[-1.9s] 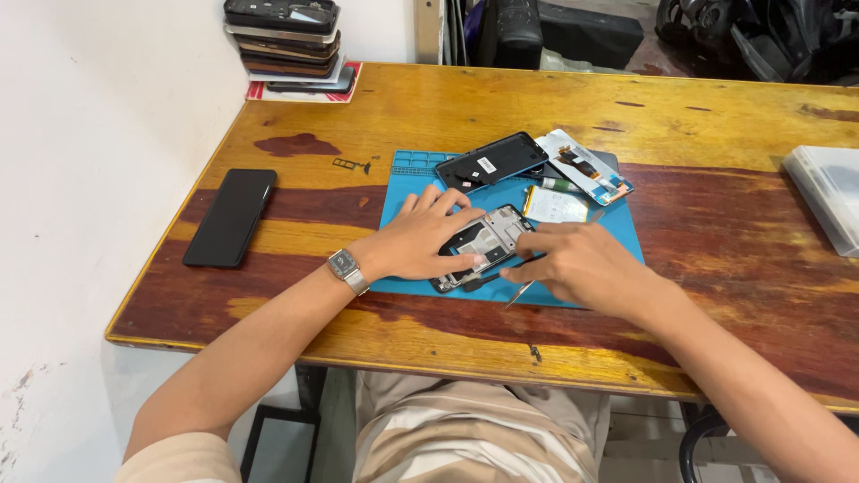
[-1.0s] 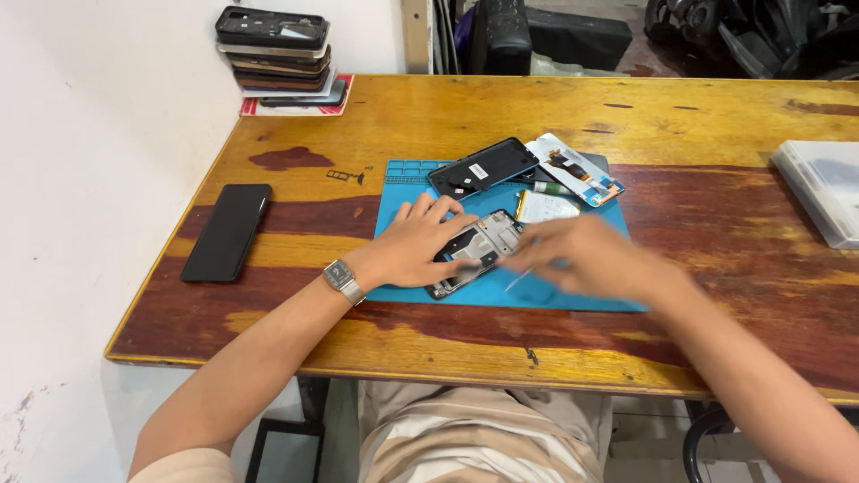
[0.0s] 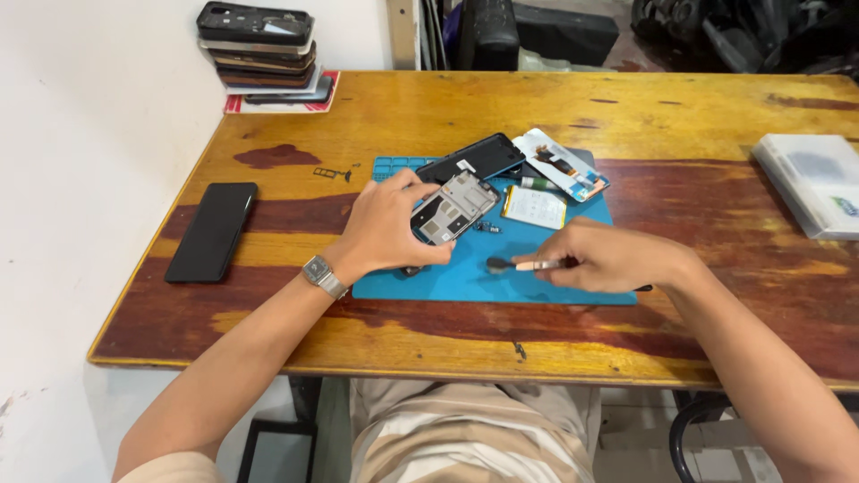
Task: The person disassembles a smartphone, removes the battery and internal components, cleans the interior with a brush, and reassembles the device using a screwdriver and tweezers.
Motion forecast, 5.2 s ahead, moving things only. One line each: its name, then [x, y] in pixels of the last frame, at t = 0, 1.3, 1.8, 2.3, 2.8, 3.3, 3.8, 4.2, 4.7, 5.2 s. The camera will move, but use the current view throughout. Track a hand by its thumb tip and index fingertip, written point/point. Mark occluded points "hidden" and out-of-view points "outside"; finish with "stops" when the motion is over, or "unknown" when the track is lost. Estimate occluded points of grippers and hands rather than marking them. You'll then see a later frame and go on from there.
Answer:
phone mid-frame chassis: [448, 211] [450, 218] [452, 225] [454, 230] [459, 230] [461, 228] [459, 222] [444, 189] [432, 174] [422, 165]
black cleaning brush: [566, 264] [655, 310] [650, 318] [606, 304] [569, 263] [549, 280] [525, 303] [513, 293] [488, 267] [469, 248]
metal tweezers: [540, 266] [640, 311] [635, 317] [584, 302] [550, 260] [527, 281] [502, 312] [492, 302] [468, 269] [456, 250]
left hand: [449, 253]/[434, 191] [446, 256]/[439, 194] [445, 262]/[440, 201] [447, 265]/[438, 182] [450, 264]/[449, 187] [453, 263]/[450, 188] [451, 252]/[448, 185] [445, 222]/[430, 163] [437, 199]/[412, 157] [428, 183]/[402, 154]
right hand: [550, 280]/[540, 275] [639, 319]/[612, 302] [627, 316]/[598, 286] [579, 305]/[551, 281] [564, 271]/[536, 238] [545, 287]/[512, 256] [518, 312]/[469, 276] [507, 303]/[467, 275] [481, 275]/[438, 259] [462, 257]/[430, 243]

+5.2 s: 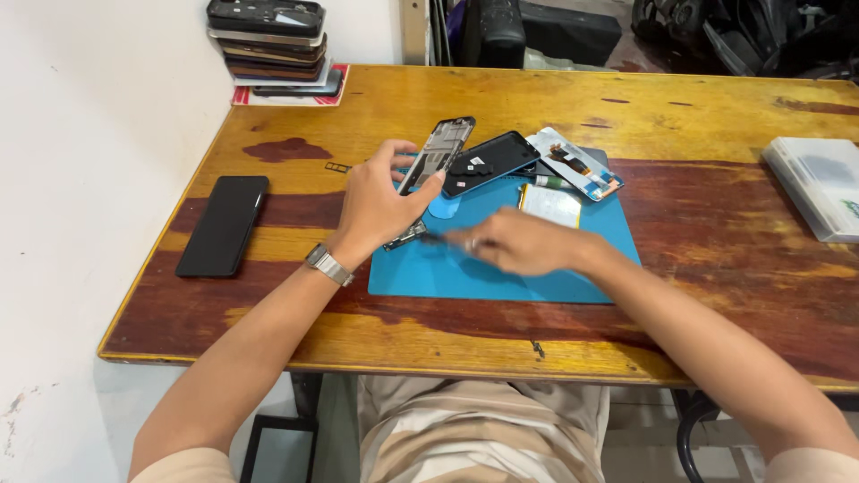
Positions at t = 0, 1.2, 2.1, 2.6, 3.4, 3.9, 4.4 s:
phone mid-frame chassis: [434, 160] [442, 170] [452, 180] [453, 181] [457, 185] stops
black cleaning brush: [481, 244] [482, 293] [555, 234] [538, 242] [585, 248] [666, 204] [668, 204]
metal tweezers: [467, 246] hidden [528, 223] [523, 234] [604, 200] [651, 181] [657, 185]
left hand: [440, 178]/[413, 148] [447, 191]/[421, 162] [456, 201]/[433, 167] [456, 205]/[436, 169] [459, 209]/[441, 172] stops
right hand: [474, 252]/[441, 239] [482, 298]/[439, 296] [521, 242]/[560, 255] [510, 248]/[552, 261] [565, 258]/[598, 262] [631, 207]/[665, 221] [638, 206]/[668, 218]

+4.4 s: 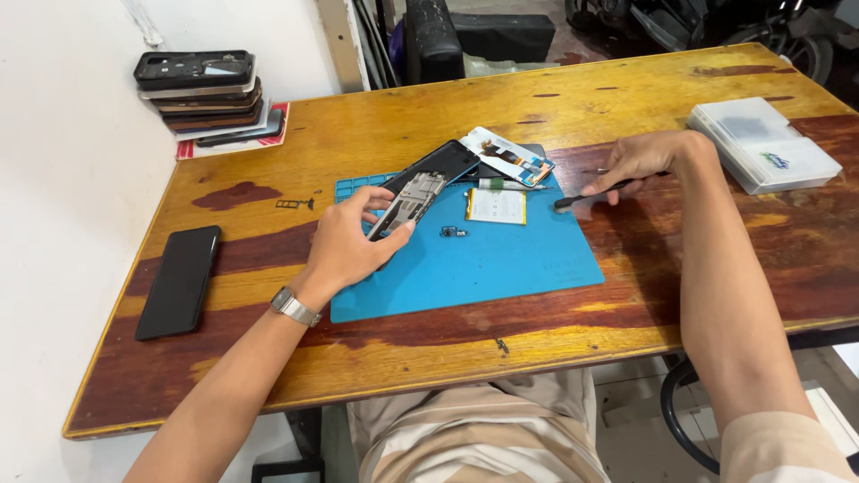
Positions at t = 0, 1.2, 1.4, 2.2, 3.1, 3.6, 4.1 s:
black cleaning brush: [612, 188] [621, 197] [612, 201] [599, 249] [583, 240] [583, 243] [595, 257]
metal tweezers: [599, 172] [603, 187] [604, 189] hidden hidden hidden hidden
right hand: [585, 195]/[615, 201] [596, 200]/[625, 215] [587, 197]/[621, 215] [578, 249]/[620, 265] [560, 249]/[587, 262] [559, 252]/[570, 252] [567, 264]/[586, 273]

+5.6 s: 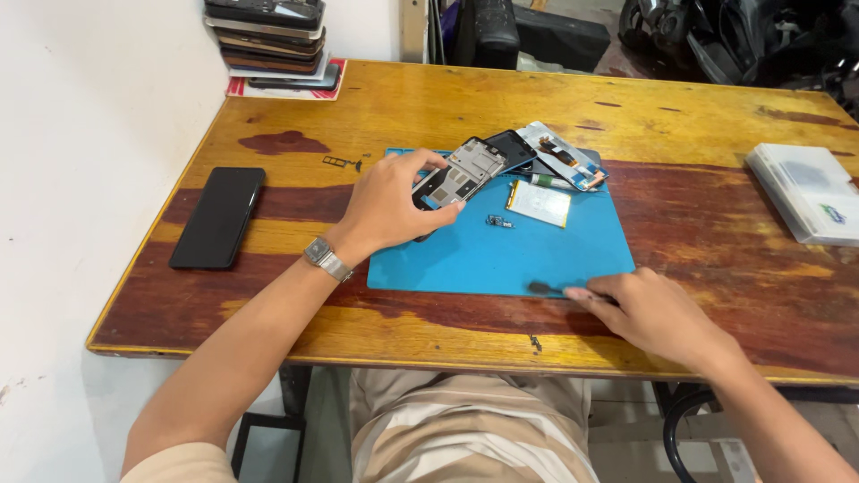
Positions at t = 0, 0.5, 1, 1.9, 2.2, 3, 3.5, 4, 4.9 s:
phone mid-frame chassis: [456, 176] [457, 178] [460, 167] [443, 153] [443, 152] [444, 152] [445, 147] [443, 152] [445, 157]
black cleaning brush: [600, 298] [604, 308] [549, 288] hidden hidden [488, 189] [501, 179] [501, 207] [512, 220]
metal tweezers: hidden [592, 314] [541, 298] [478, 220] [460, 196] [481, 187] hidden hidden [512, 215]
blue plastic pry pick: hidden hidden hidden [442, 207] [441, 208] [478, 173] [501, 151] stops
left hand: [460, 210]/[441, 170] [460, 212]/[443, 171] [458, 202]/[439, 165] [446, 187]/[426, 149] [444, 186]/[425, 150] [446, 183]/[425, 147] [445, 179]/[426, 144] [446, 180]/[427, 145] [449, 189]/[427, 154]
right hand: [577, 295]/[583, 294] [595, 307]/[617, 314] [538, 289]/[561, 297] [468, 199]/[488, 207] [456, 207]/[481, 196] [484, 200]/[484, 182] [491, 186]/[489, 163] [479, 225]/[463, 217] [499, 249]/[511, 255]

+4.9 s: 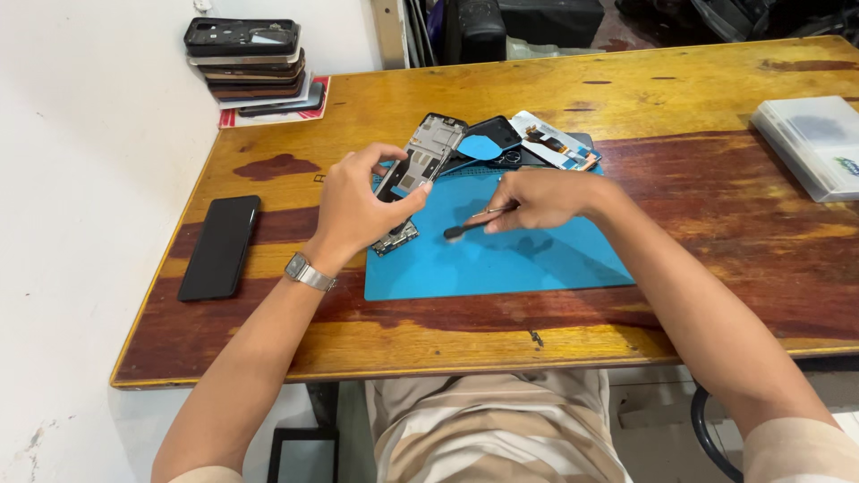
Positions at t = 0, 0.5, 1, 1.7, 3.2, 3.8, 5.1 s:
phone mid-frame chassis: [420, 161] [444, 199] [471, 243] [468, 237] [460, 244] [424, 186] [435, 210]
black cleaning brush: [502, 215] [554, 239] [600, 219] hidden [603, 210] stops
metal tweezers: [499, 209] [539, 236] hidden hidden [536, 200] [496, 183] [478, 200]
left hand: [428, 193]/[403, 160] [440, 235]/[433, 184] [459, 276]/[470, 222] [449, 267]/[456, 201] [469, 258]/[478, 235] [444, 191]/[433, 167] [463, 219]/[458, 189]
right hand: [490, 246]/[504, 250] [544, 254]/[563, 251] [569, 233]/[569, 221] [514, 222]/[504, 201] [514, 196]/[496, 156] [502, 198]/[482, 160] [499, 219]/[474, 161]

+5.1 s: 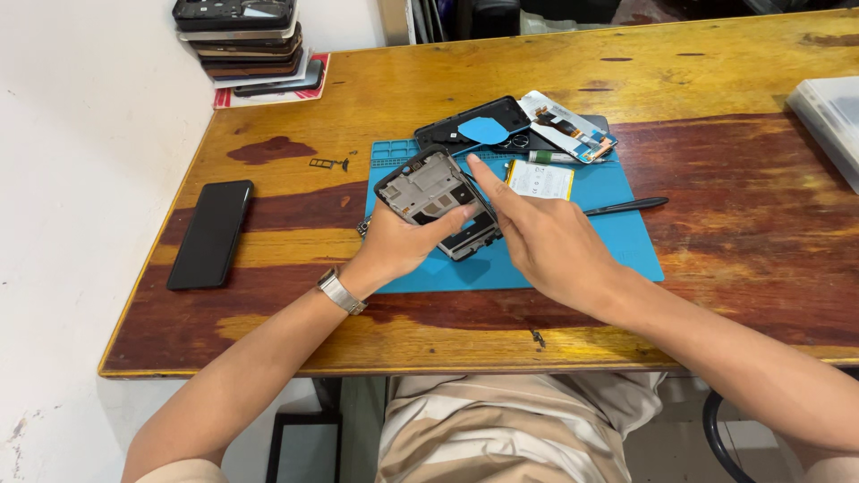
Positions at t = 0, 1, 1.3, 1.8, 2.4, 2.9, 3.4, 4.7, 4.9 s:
phone mid-frame chassis: [436, 204] [441, 211] [438, 205] [439, 204] [436, 200] [430, 197] [429, 198] [423, 193] [423, 193]
metal tweezers: [481, 195] [484, 194] [483, 201] [485, 200] [485, 202] [485, 207] [493, 214] [507, 230] hidden
left hand: [465, 214]/[461, 182] [471, 227]/[466, 191] [465, 215]/[457, 181] [468, 217]/[461, 184] [464, 212]/[455, 180] [449, 204]/[440, 177] [449, 205]/[439, 182] [443, 196]/[432, 178] [442, 197]/[431, 180]
right hand: [503, 215]/[476, 153] [505, 219]/[479, 151] [505, 223]/[477, 160] [507, 220]/[480, 155] [504, 221]/[477, 159] [505, 225]/[478, 178] [522, 235]/[492, 198] [542, 243]/[503, 216] [539, 249]/[505, 230]

